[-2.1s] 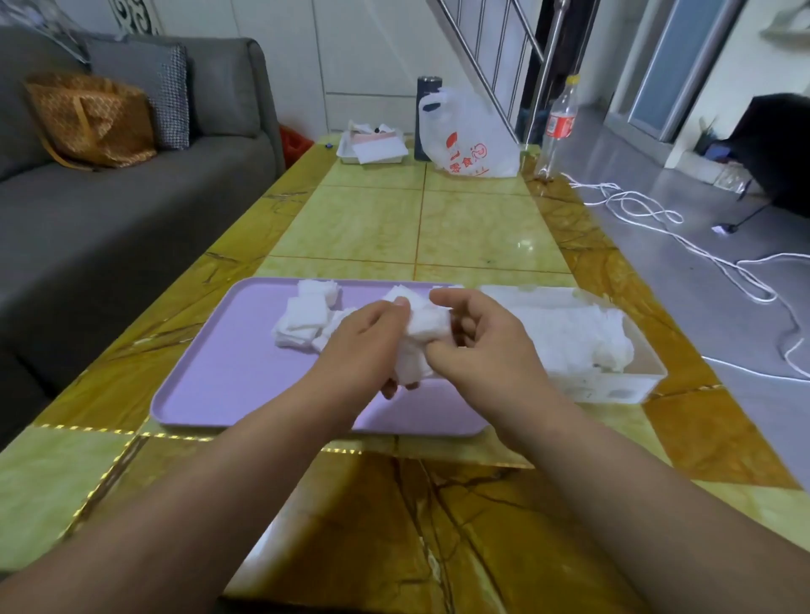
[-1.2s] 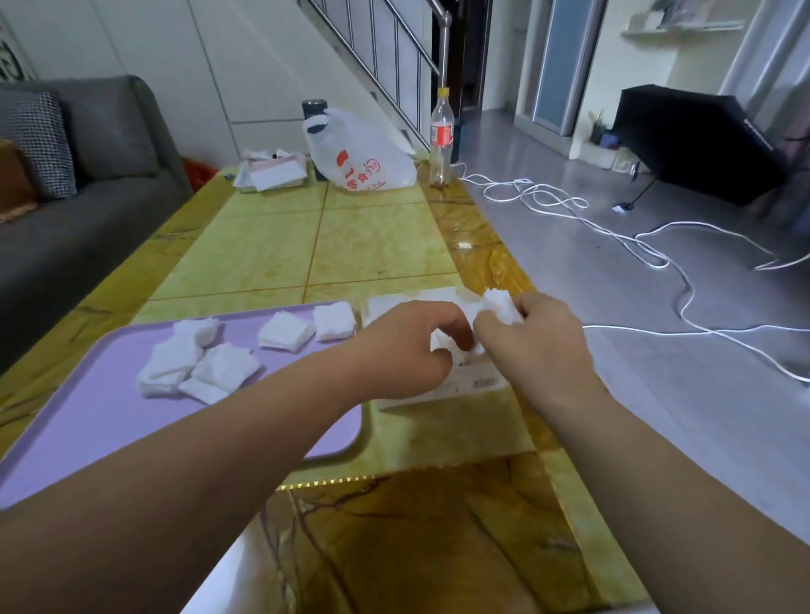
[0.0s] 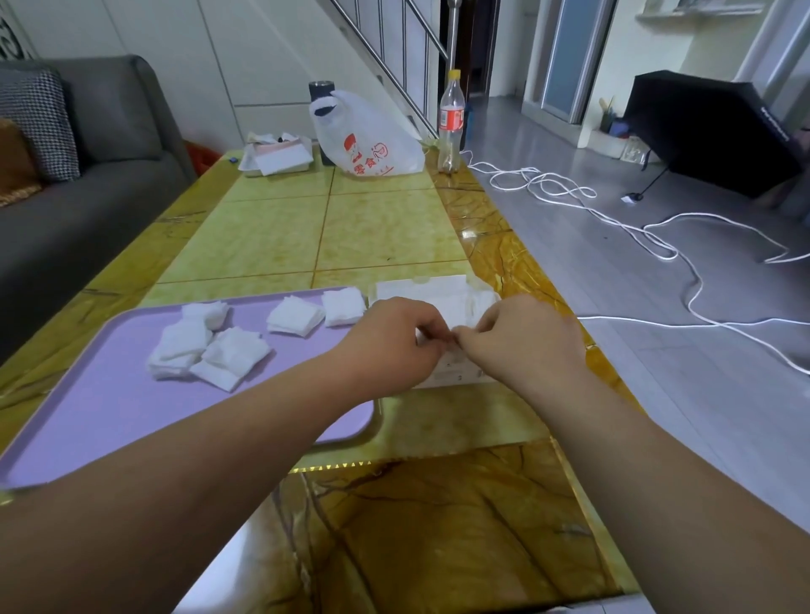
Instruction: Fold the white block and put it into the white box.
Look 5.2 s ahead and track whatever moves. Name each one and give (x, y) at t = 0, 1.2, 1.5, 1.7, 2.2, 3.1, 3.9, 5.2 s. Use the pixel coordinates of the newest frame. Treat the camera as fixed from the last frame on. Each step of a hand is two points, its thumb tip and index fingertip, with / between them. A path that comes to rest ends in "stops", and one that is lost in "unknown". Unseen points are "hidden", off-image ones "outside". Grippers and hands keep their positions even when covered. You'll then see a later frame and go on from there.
stack of white cotton pads: (237, 351) (303, 364) (295, 378) (301, 381) (299, 367) (309, 364) (300, 359) (304, 359)
left hand: (440, 337)/(454, 342) (250, 366)/(272, 362) (254, 382)/(248, 367) (265, 397)/(261, 369) (256, 385)/(258, 364) (236, 357)/(254, 369) (220, 347)/(233, 356) (231, 350)/(234, 335)
right hand: (462, 320)/(482, 355) (279, 363)/(283, 341) (276, 375)/(281, 365) (280, 378)/(280, 363) (271, 394)/(272, 386) (281, 366)/(279, 374) (290, 362)/(285, 368) (290, 357)/(288, 363)

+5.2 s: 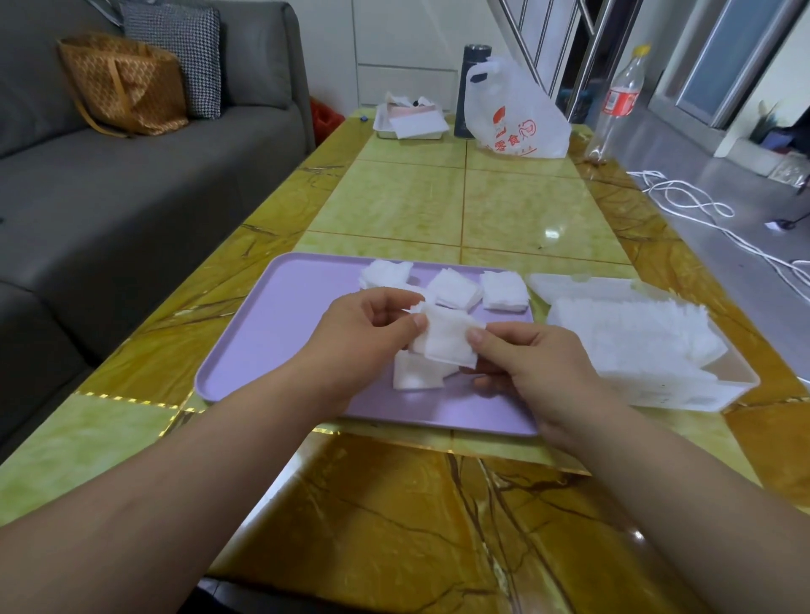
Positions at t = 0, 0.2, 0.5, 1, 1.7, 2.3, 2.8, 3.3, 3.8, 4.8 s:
stack of white cotton pads: (447, 335) (445, 323) (450, 334) (476, 342) (482, 340) (471, 348) (466, 332) (462, 339) (487, 341) (463, 353)
thin white cotton pad: (416, 372) (416, 372) (416, 372) (422, 365) (407, 385) (411, 388) (450, 356) (457, 345) hidden hidden
thin white cotton pad: hidden (445, 363) (445, 363) (445, 363) (445, 363) (445, 363) (445, 363) (445, 363) (448, 383) (464, 357)
left hand: (420, 316)/(420, 301) (390, 301)/(394, 295) (421, 321)/(427, 315) (421, 366)/(424, 331) (408, 386)/(401, 367) (408, 400)/(396, 381) (443, 358)/(446, 350) (454, 353)/(442, 344) (442, 374)/(448, 354) (450, 362)/(456, 338)
right hand: (471, 336)/(466, 341) (480, 326)/(478, 335) (467, 332)/(468, 336) (493, 326)/(484, 312) (483, 344)/(480, 349) (471, 351)/(468, 353) (468, 357)/(455, 345) (457, 350)/(455, 351) (494, 330)/(492, 330) (454, 373)/(454, 349)

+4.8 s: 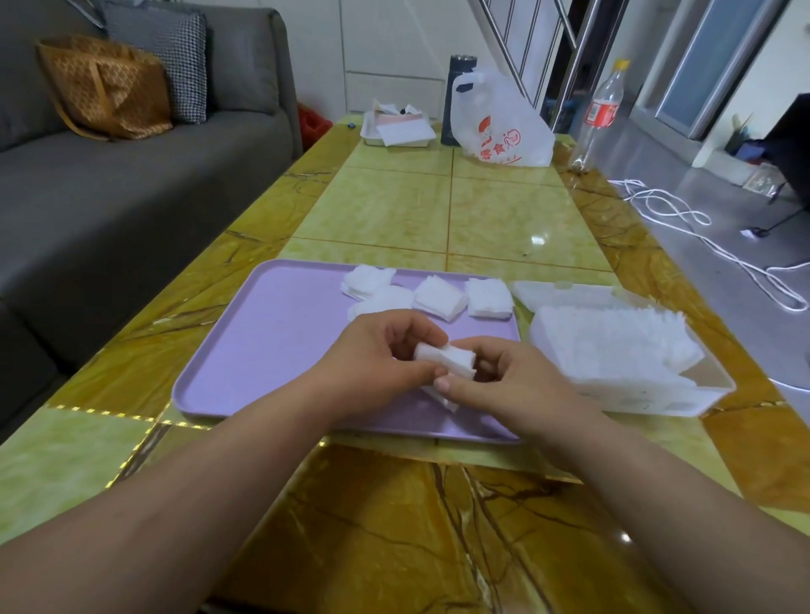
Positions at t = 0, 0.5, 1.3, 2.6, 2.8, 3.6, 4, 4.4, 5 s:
stack of white cotton pads: (447, 361) (446, 345) (451, 346) (448, 352) (444, 353) (447, 346) stops
stack of white cotton pads: (383, 303) (383, 303) (391, 337) hidden hidden (381, 338) stops
left hand: (434, 369)/(440, 345) (437, 362)/(427, 362) (400, 347)/(392, 310) (435, 347)/(430, 354) (431, 349)/(423, 349) (390, 337)/(365, 298) (391, 343)/(375, 303) (390, 341)/(376, 327) (387, 338)/(377, 330)
right hand: (438, 381)/(438, 357) (452, 360)/(437, 325) (451, 344)/(449, 328) (458, 374)/(445, 342) (444, 360)/(440, 339) (450, 347)/(453, 333) stops

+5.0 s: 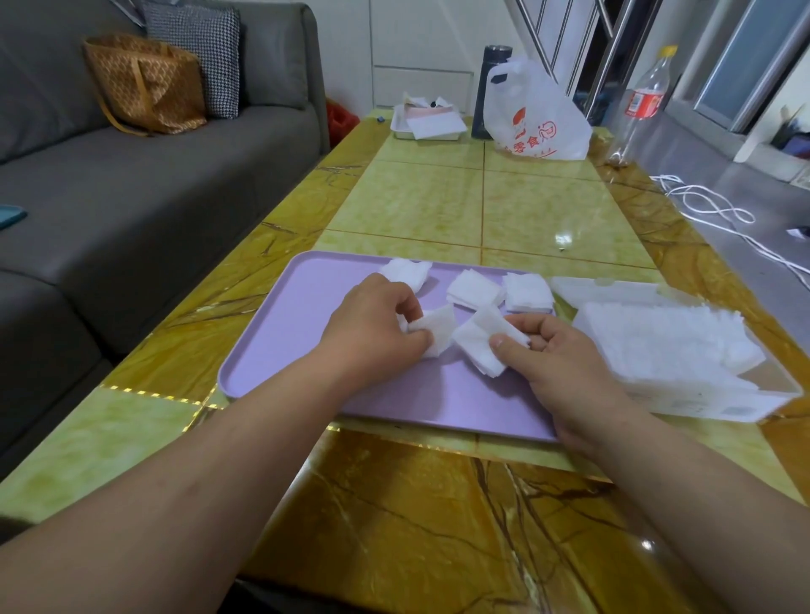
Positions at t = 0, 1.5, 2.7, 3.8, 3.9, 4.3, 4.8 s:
stack of white cotton pads: (487, 339) (497, 336) (470, 352) (715, 313) outside outside (760, 343)
stack of white cotton pads: (433, 329) (422, 334) (469, 361) hidden hidden hidden hidden
left hand: (426, 331)/(417, 322) (420, 335)/(405, 297) (464, 383)/(459, 323) (679, 318)/(656, 336) (696, 316)/(678, 329) (752, 400)/(746, 385) (718, 406)/(709, 379)
right hand: (489, 338)/(494, 326) (501, 339)/(506, 308) (468, 383)/(466, 338) (725, 305)/(703, 314) outside/(800, 308) (799, 343)/(806, 371) (752, 349)/(767, 340)

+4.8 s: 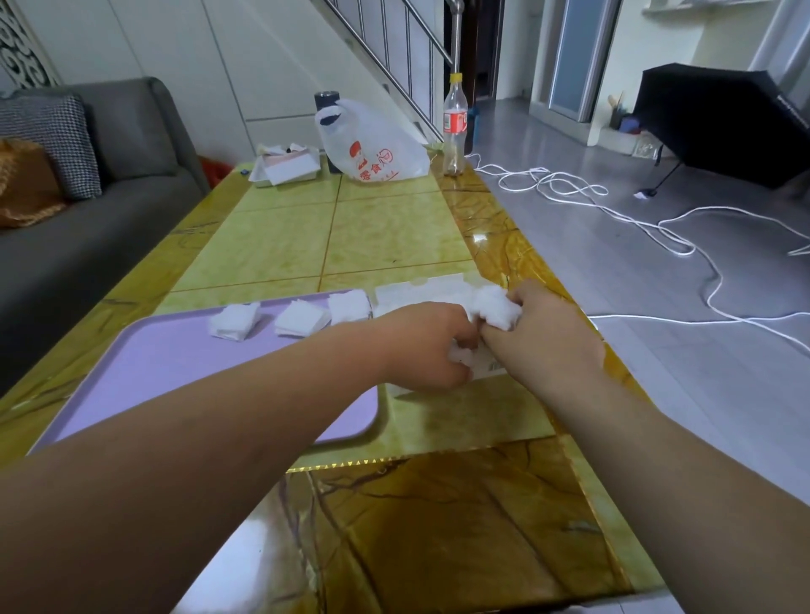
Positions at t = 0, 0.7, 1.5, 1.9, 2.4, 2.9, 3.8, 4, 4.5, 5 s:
stack of white cotton pads: (234, 320) (234, 320) (234, 320) (234, 320) (223, 325) (199, 333) (114, 359) stops
stack of white cotton pads: (301, 319) (301, 319) (301, 319) (301, 319) (290, 329) (256, 383) (246, 353) (246, 353) (257, 360) (268, 366)
stack of white cotton pads: (349, 306) (349, 306) (349, 306) (349, 306) (335, 309) (319, 396) (311, 359) (315, 358) (318, 365) (328, 356)
left hand: (470, 368)/(473, 346) (464, 344)/(475, 347) (433, 353)/(453, 347) (269, 360)/(280, 328) (268, 351)/(288, 321) (232, 396)/(258, 363) (289, 380)/(278, 384) (285, 364)/(276, 382) (293, 366)/(291, 371) (260, 360)/(254, 337)
right hand: (488, 315)/(505, 304) (486, 313)/(511, 325) (472, 296)/(474, 292) (299, 355)/(302, 314) (305, 352)/(320, 339) (320, 374)/(320, 341) (292, 361)/(292, 340) (304, 335)/(296, 345) (311, 329)/(300, 348) (318, 347)/(316, 349)

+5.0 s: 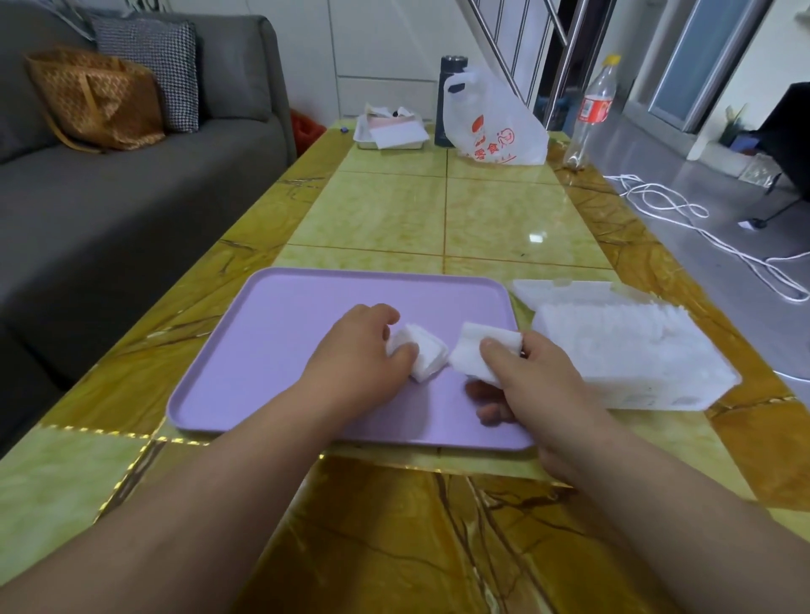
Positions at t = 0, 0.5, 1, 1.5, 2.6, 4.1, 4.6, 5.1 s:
stack of white cotton pads: (359, 330) (359, 330) (359, 330) (359, 330) hidden (371, 359) (413, 361) (430, 374)
stack of white cotton pads: (421, 351) (437, 377) (451, 369) (445, 366) (444, 365) (444, 368) (466, 346) (446, 357)
stack of white cotton pads: (483, 352) (497, 346) (481, 337) (454, 345) (453, 345) (456, 353) (472, 337) (450, 349)
left hand: (409, 340)/(398, 313) (430, 377)/(428, 341) (440, 397)/(442, 366) (430, 371)/(431, 357) (433, 363)/(418, 351) (378, 358)/(364, 331) (411, 377)/(422, 343) (426, 381)/(428, 363)
right hand: (487, 342)/(480, 343) (506, 337)/(498, 333) (486, 349)/(474, 339) (474, 388)/(443, 361) (461, 377)/(441, 354) (452, 366)/(449, 341) (458, 360)/(471, 327) (453, 391)/(435, 349)

